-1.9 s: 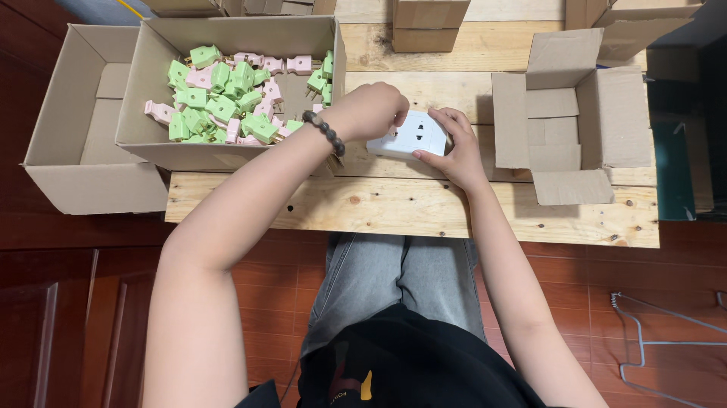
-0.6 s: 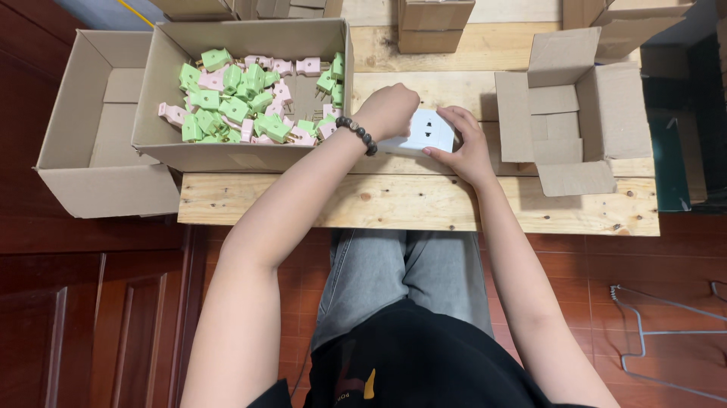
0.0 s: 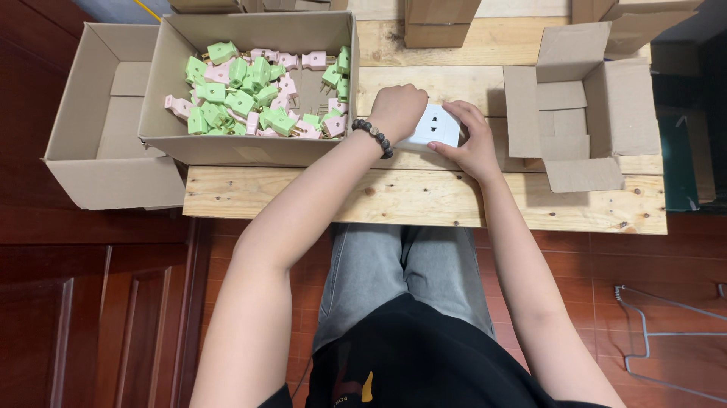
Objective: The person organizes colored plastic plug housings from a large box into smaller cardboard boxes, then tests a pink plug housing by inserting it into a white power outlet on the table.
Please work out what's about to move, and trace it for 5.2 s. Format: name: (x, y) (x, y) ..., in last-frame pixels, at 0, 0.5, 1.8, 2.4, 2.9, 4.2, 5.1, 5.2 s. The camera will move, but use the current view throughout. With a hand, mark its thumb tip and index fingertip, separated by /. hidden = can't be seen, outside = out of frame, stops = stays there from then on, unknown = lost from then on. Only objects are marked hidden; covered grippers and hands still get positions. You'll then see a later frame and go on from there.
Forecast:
pink two-pin plug: hidden hidden hidden (442, 115) (474, 99) (494, 79) (476, 75) (473, 74)
left hand: (407, 112)/(410, 112) (408, 114)/(414, 114) (451, 115)/(454, 113) (445, 136)/(441, 109) (484, 118)/(478, 81) (482, 96)/(488, 47) (459, 77)/(467, 40) (458, 74)/(470, 39)
right hand: (426, 146)/(443, 105) (428, 147)/(444, 107) (437, 143)/(445, 125) (434, 145)/(445, 113) (433, 142)/(455, 101) (508, 111)/(523, 58) (479, 111)/(504, 65) (473, 109)/(498, 70)

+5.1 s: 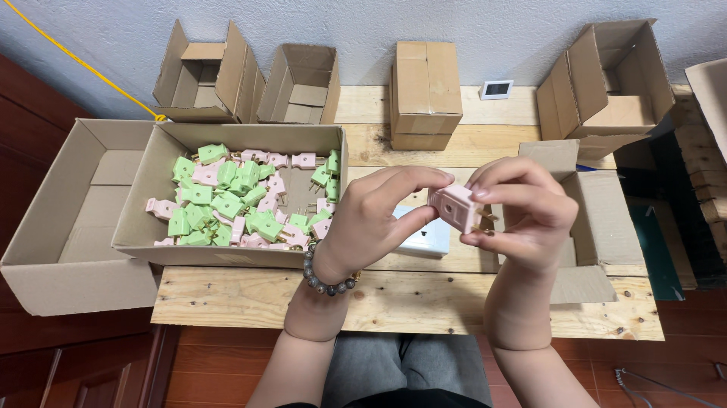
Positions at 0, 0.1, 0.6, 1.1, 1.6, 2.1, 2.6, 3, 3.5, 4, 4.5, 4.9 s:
pink two-pin plug: (457, 207) (454, 206) (470, 202) (454, 209) (455, 212) (459, 187) (455, 191) (451, 193) (437, 177) hidden hidden hidden
left hand: (440, 209)/(446, 183) (440, 206)/(449, 183) (446, 219)/(448, 183) (462, 231)/(460, 198) (456, 226)/(429, 203) (443, 204)/(441, 167) (434, 193)/(446, 178) (454, 214)/(454, 163) (446, 191)/(447, 151) (420, 210)/(431, 200) (429, 194)/(428, 200) (410, 209)/(423, 209)
right hand: (462, 237)/(482, 196) (456, 234)/(476, 201) (483, 230)/(504, 182) (441, 218)/(454, 179) (478, 236)/(462, 198) (464, 212)/(486, 169) (461, 203)/(483, 204) (457, 203)/(476, 214) (405, 230)/(424, 188) (403, 228)/(428, 187) (409, 230)/(426, 198) (408, 231)/(419, 204)

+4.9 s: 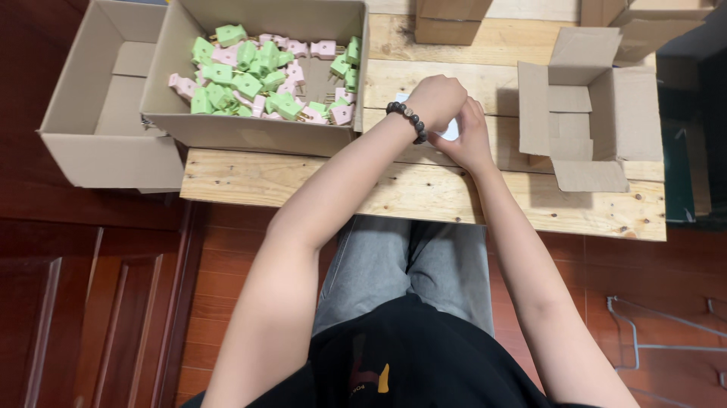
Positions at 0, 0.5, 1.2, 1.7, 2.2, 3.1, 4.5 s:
pink two-pin plug: hidden (444, 117) (569, 134) (546, 92) (548, 89) (541, 87) (541, 87)
pink two-pin plug: (324, 49) (324, 49) (324, 49) (324, 49) (324, 49) (313, 36) (484, 11)
left hand: (432, 115)/(444, 115) (449, 132)/(453, 101) (473, 177)/(491, 161) (471, 182)/(476, 180) (473, 185)/(477, 181) (323, 54)/(300, 34) (460, 31)/outside
right hand: (428, 132)/(442, 103) (452, 139)/(473, 100) (551, 148)/(569, 138) (543, 97)/(548, 101) (549, 88)/(553, 99) (532, 144)/(532, 143) (494, 64)/(516, 14)

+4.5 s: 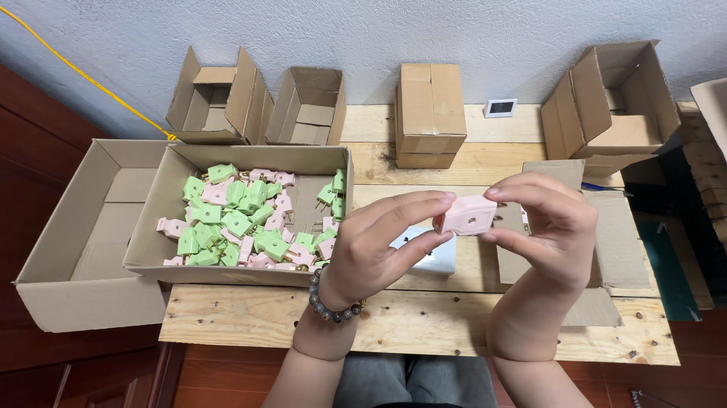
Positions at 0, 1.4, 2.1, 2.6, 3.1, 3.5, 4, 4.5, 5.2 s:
pink two-pin plug: (467, 215) (455, 214) (456, 219) (463, 229) (461, 216) (468, 230) (379, 240) (433, 219) hidden
left hand: (446, 232)/(446, 202) (438, 211)/(453, 188) (454, 239)/(451, 194) (468, 250)/(462, 212) (451, 239)/(444, 190) (461, 255)/(469, 202) (397, 278)/(370, 201) (437, 225)/(436, 207) (432, 236)/(438, 225)
right hand: (482, 234)/(496, 193) (457, 245)/(475, 207) (467, 246)/(488, 203) (449, 234)/(464, 194) (476, 236)/(484, 199) (482, 249)/(495, 213) (439, 230)/(451, 199) (421, 255)/(448, 210) (420, 255)/(438, 218)

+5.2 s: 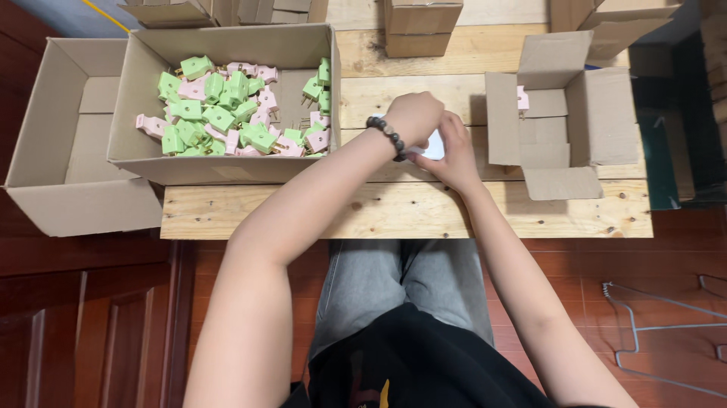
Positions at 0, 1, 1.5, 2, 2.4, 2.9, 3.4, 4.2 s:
pink two-pin plug: hidden (392, 111) hidden hidden hidden (411, 134) (474, 149) (522, 92)
left hand: (420, 138)/(427, 125) (399, 115)/(408, 113) (407, 110)/(411, 113) (402, 117)/(402, 126) (403, 116)/(404, 116) (419, 155)/(421, 121) (411, 208)/(400, 156) (394, 197)/(397, 193)
right hand: (407, 156)/(427, 116) (407, 157)/(423, 117) (405, 156)/(424, 114) (407, 154)/(421, 109) (407, 154)/(403, 131) (411, 161)/(413, 133) (478, 169)/(479, 151) (527, 102)/(529, 104)

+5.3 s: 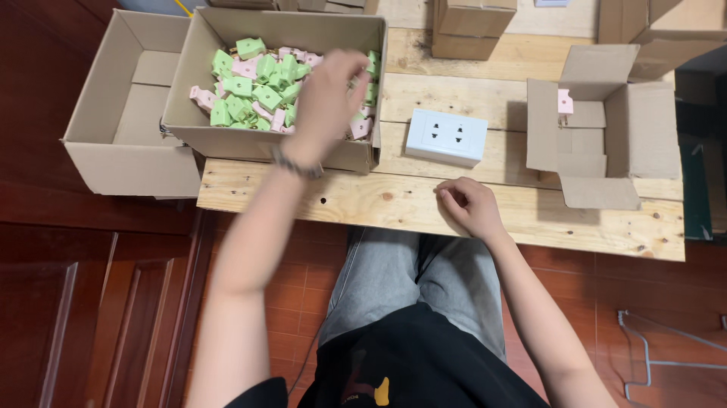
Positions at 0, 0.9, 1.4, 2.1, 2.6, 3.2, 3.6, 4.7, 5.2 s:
pink two-pin plug: hidden (353, 93) (479, 72) (535, 91) (533, 81) (528, 72) (523, 66) (530, 67) (521, 66)
left hand: (371, 72)/(374, 63) (361, 102)/(338, 103) (461, 85)/(476, 47) (510, 100)/(530, 55) (509, 103)/(515, 38) (511, 93)/(500, 42) (506, 64)/(516, 26) (508, 72)/(515, 22) (525, 78)/(528, 28)
right hand: (440, 192)/(436, 192) (441, 192)/(437, 192) (468, 159)/(475, 117) (541, 115)/(561, 86) (540, 118)/(558, 66) (545, 111)/(545, 65) (530, 108)/(541, 76) (544, 99)/(561, 56) (525, 73)/(524, 40)

